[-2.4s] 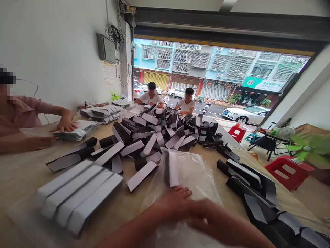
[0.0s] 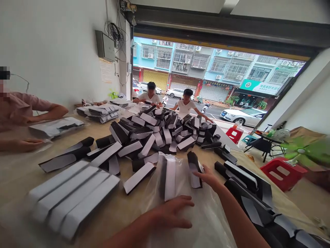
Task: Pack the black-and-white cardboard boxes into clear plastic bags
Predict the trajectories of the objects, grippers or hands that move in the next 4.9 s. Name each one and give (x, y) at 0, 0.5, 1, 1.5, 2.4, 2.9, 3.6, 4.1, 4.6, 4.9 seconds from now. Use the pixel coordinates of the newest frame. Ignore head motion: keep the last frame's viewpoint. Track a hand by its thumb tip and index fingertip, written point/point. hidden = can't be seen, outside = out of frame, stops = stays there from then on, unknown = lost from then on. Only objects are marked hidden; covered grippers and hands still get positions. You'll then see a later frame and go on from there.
black-and-white cardboard box piece: (139, 177) (139, 177) (137, 170) (164, 145) (181, 170) (181, 181) (180, 183) (181, 185) (192, 192) (195, 193)
black-and-white cardboard box piece: (195, 170) (195, 170) (195, 170) (195, 170) (195, 170) (197, 179) (196, 176) (199, 175) (202, 173) (205, 174)
left hand: (191, 234)/(194, 208) (195, 241)/(196, 211) unknown
right hand: (193, 170)/(198, 164) (160, 152)/(159, 155) (148, 175)/(145, 160) (172, 151)/(174, 148) (175, 188)/(177, 187) (196, 173)/(198, 176) (195, 175)/(197, 175) (204, 175)/(196, 174) (210, 180)/(198, 175) (213, 182)/(199, 177)

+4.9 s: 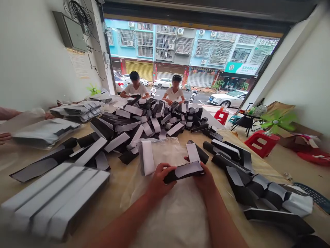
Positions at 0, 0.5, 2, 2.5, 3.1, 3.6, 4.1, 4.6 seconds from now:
black-and-white cardboard box piece: (183, 172) (174, 168) (168, 165) stops
black-and-white cardboard box piece: (193, 154) (190, 158) (186, 160) (183, 162) (181, 164) (183, 159) (181, 163) (182, 158)
left hand: (174, 182)/(176, 168) (169, 171)/(156, 154) (166, 164)/(170, 162) (173, 176)/(170, 165) (172, 174)/(170, 165) (170, 167)/(170, 164) (170, 179)/(170, 166) (164, 163)/(170, 169)
right hand: (199, 160)/(188, 158) (189, 168)/(186, 158) (186, 162)/(182, 159) (182, 163)/(178, 161) (180, 167)/(180, 158) (187, 163)/(180, 164) (184, 169)/(179, 163) (186, 170)/(187, 158)

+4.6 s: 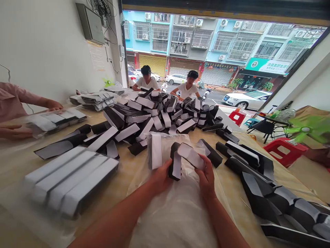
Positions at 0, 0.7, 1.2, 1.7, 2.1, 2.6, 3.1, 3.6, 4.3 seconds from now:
black-and-white cardboard box piece: (175, 161) (179, 157) (178, 155) (182, 157) stops
left hand: (173, 158)/(179, 165) (180, 165)/(180, 163) (183, 169)/(179, 156) (176, 161)/(178, 156) (176, 161)/(179, 156) (176, 161)/(178, 155) (177, 161)/(181, 156) stops
right hand: (196, 169)/(198, 156) (200, 163)/(201, 152) (199, 159)/(203, 150) (196, 160)/(206, 150) (196, 159)/(201, 152) (189, 162)/(194, 152) (186, 165)/(192, 152) stops

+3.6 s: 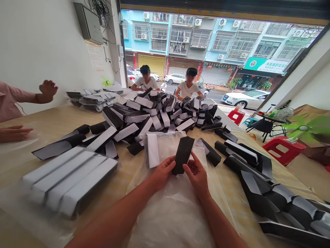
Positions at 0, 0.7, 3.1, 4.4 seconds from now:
black-and-white cardboard box piece: (182, 155) (182, 156) (181, 162) (183, 166)
black-and-white cardboard box piece: (186, 155) (186, 156) hidden (190, 170)
black box with white top: (241, 152) (241, 152) (241, 152) (227, 145)
left hand: (177, 161)/(180, 156) (177, 162)/(179, 156) (179, 171)/(182, 161) (182, 170)/(183, 163)
right hand: (184, 164)/(190, 151) (183, 165)/(189, 152) (171, 112)/(179, 110) (226, 146)/(227, 146)

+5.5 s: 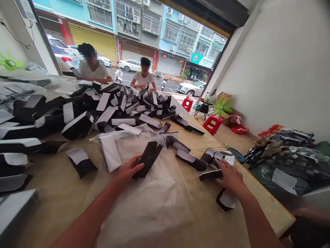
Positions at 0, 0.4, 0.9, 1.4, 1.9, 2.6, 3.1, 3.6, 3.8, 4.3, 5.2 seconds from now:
black-and-white cardboard box piece: (145, 158) (145, 158) (146, 158) (147, 158) (146, 159) (156, 178) (144, 169) (137, 157) (131, 157) (136, 157) (141, 156)
black-and-white cardboard box piece: (152, 160) (152, 159) (156, 166) (157, 166) (156, 167) (164, 186) (157, 175) (143, 156) (138, 155) (141, 155) (145, 155)
narrow black-and-white cardboard piece: (211, 175) (187, 154) (174, 148) (176, 148) (176, 148) hidden hidden hidden hidden hidden hidden
curved black-and-white cardboard piece: (226, 200) (226, 200) (226, 200) (237, 178) (234, 171) (234, 171) (234, 171) hidden hidden hidden hidden
left hand: (144, 164)/(146, 156) (144, 164)/(146, 156) (144, 164)/(146, 157) (145, 165)/(146, 157) (145, 165)/(146, 158) (150, 191)/(154, 175) (141, 175)/(144, 169) (136, 162)/(138, 160) (131, 160)/(135, 158) (136, 162)/(138, 157) (138, 164)/(137, 155)
right hand: (218, 178)/(214, 160) (183, 154)/(184, 143) (177, 153)/(178, 141) (233, 188)/(230, 182) (205, 155)/(210, 148) unknown

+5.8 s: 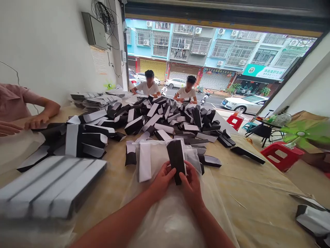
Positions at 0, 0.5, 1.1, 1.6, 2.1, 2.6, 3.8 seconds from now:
black-and-white cardboard box piece: (176, 161) (176, 163) (173, 165) (171, 166) (173, 168) (173, 169) (177, 165)
black-and-white cardboard box piece: (180, 161) (181, 162) (177, 163) (175, 164) (177, 166) (177, 167) (182, 164)
left hand: (176, 168)/(176, 161) (175, 169)/(169, 157) (174, 165)/(174, 164) (169, 161)/(170, 165) (171, 163)/(171, 167) (166, 159)/(168, 164) (175, 168)/(175, 157)
right hand: (181, 172)/(184, 162) (182, 174)/(185, 163) (179, 176)/(180, 165) (178, 178)/(178, 166) (177, 174)/(179, 164) (176, 176)/(178, 165) (184, 172)/(184, 162)

